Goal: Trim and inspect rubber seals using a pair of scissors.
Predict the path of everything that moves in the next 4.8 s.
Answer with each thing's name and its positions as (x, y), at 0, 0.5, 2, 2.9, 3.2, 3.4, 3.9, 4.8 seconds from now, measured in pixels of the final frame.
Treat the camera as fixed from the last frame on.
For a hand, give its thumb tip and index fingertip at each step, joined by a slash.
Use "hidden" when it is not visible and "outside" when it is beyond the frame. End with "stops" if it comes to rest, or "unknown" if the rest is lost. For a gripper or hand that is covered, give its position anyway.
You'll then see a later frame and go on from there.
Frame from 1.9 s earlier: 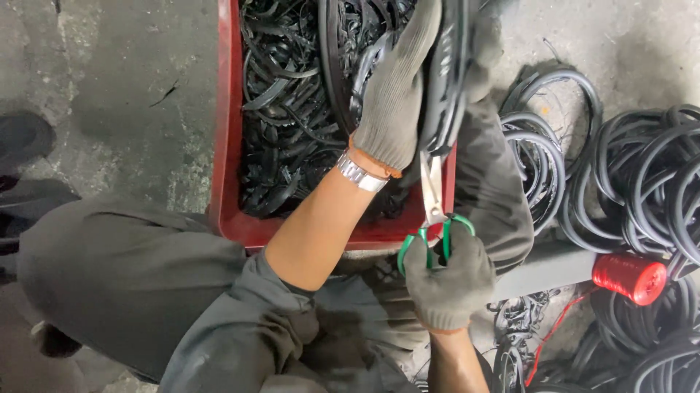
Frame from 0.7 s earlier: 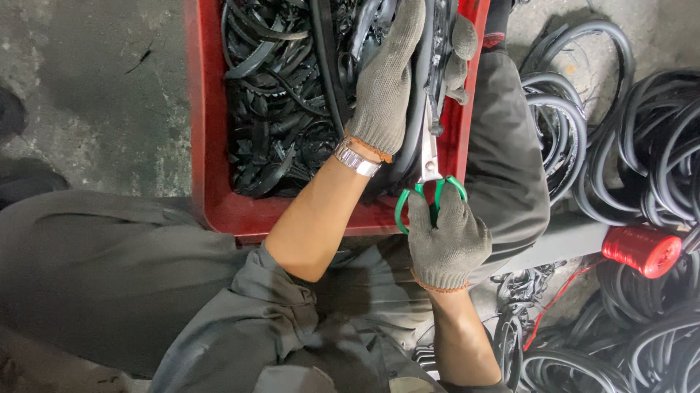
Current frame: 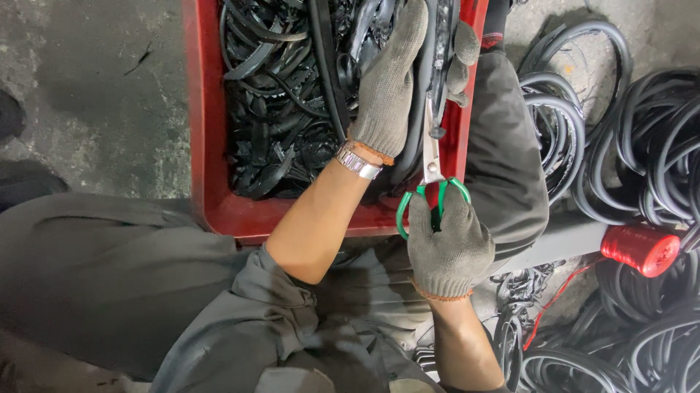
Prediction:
green-handled scissors: (432, 168) (435, 156) (446, 156) (442, 122) (440, 157) (440, 177) (424, 183) (414, 158)
black rubber ring seal: (432, 76) (432, 76) (437, 78) (430, 69) (437, 71) (448, 65) (447, 50) (412, 67)
left hand: (417, 22)/outside (422, 13)/(444, 7) (420, 29)/(455, 3) (415, 21)/(454, 38) outside/(457, 8) outside (415, 29)/outside (391, 14)/outside
right hand: (415, 194)/(447, 182) (419, 185)/(441, 182) (430, 181)/(445, 176) (428, 153)/(450, 151) (424, 186)/(449, 175) (426, 204)/(442, 205) (401, 203)/(430, 208) (394, 181)/(425, 183)

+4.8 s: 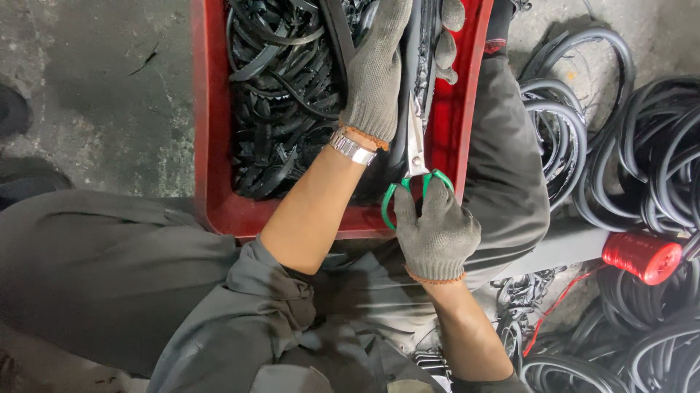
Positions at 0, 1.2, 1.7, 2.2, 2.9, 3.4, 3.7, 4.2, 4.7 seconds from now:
green-handled scissors: (417, 162) (431, 155) (421, 160) (442, 136) (433, 156) (451, 143) (455, 183) (459, 189) (439, 157)
black rubber ring seal: (417, 71) (425, 76) (418, 73) (434, 79) (435, 78) (436, 85) (434, 87) (435, 86) (436, 78)
left hand: (396, 18)/outside (411, 19)/(433, 8) (400, 21)/(414, 2) (424, 18)/(456, 17) (422, 21)/(450, 16) (416, 27)/(445, 33) (417, 25)/(449, 29) (416, 23)/(453, 28) (419, 28)/(449, 27)
right hand: (397, 185)/(428, 187) (416, 179)/(435, 180) (406, 186)/(431, 189) (426, 163)/(446, 167) (417, 182)/(440, 174) (437, 170)/(450, 162) (443, 210)/(455, 197) (452, 214)/(456, 204) (419, 189)/(442, 176)

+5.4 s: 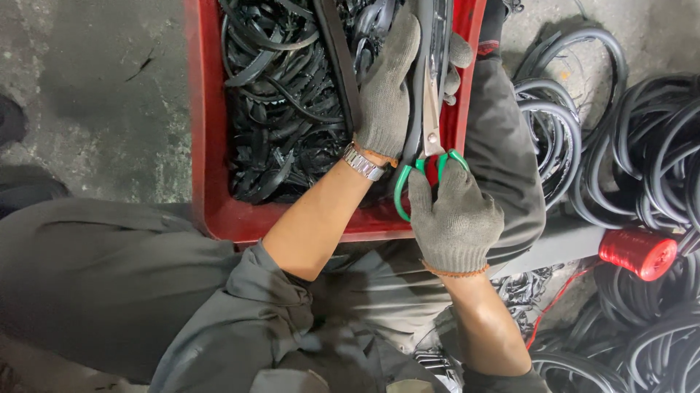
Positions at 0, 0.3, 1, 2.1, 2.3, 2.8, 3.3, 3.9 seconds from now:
green-handled scissors: (432, 140) (435, 142) (425, 214) (424, 156) (422, 169) (413, 163) (425, 145) (425, 166)
black rubber ring seal: (427, 74) (425, 77) (465, 70) (420, 69) (409, 71) (413, 71) (417, 72) (422, 74)
left hand: (408, 32)/(439, 31) (406, 24)/(443, 35) (416, 52)/(442, 3) (397, 4)/(441, 12) (384, 4)/(417, 6) (387, 7)/outside (393, 7)/(431, 13) (400, 12)/(440, 21)
right hand: (413, 168)/(443, 160) (419, 174)/(441, 173) (403, 233)/(431, 222) (406, 182)/(430, 183) (411, 194)/(429, 182) (394, 190)/(424, 190) (410, 174)/(433, 168) (408, 194)/(437, 180)

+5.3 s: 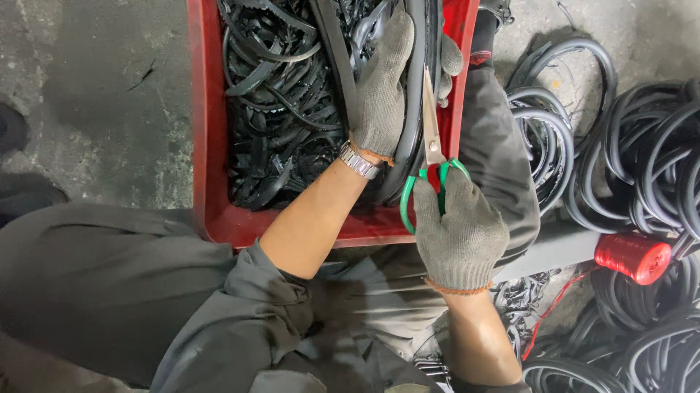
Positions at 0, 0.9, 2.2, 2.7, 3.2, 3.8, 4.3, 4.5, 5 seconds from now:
green-handled scissors: (433, 147) (433, 183) (406, 190) (418, 200) (417, 193) (413, 183) (429, 179) (424, 192) (423, 153)
black rubber ring seal: (421, 82) (418, 92) (396, 99) (395, 99) (397, 99) (396, 100) (407, 103) stops
left hand: (402, 28)/(436, 38) (372, 16)/(419, 24) (354, 15)/(397, 23) (358, 12)/(407, 34) (364, 18)/(410, 35) (363, 12)/(411, 41) (378, 14)/(423, 39) (380, 11)/(422, 40) (377, 20)/(424, 49)
right hand: (419, 180)/(439, 172) (425, 215)/(439, 197) (391, 221)/(417, 218) (411, 231)/(430, 217) (402, 224)/(429, 214) (400, 216)/(427, 211) (420, 210)/(436, 198) (413, 225)/(435, 211) (408, 190)/(434, 181)

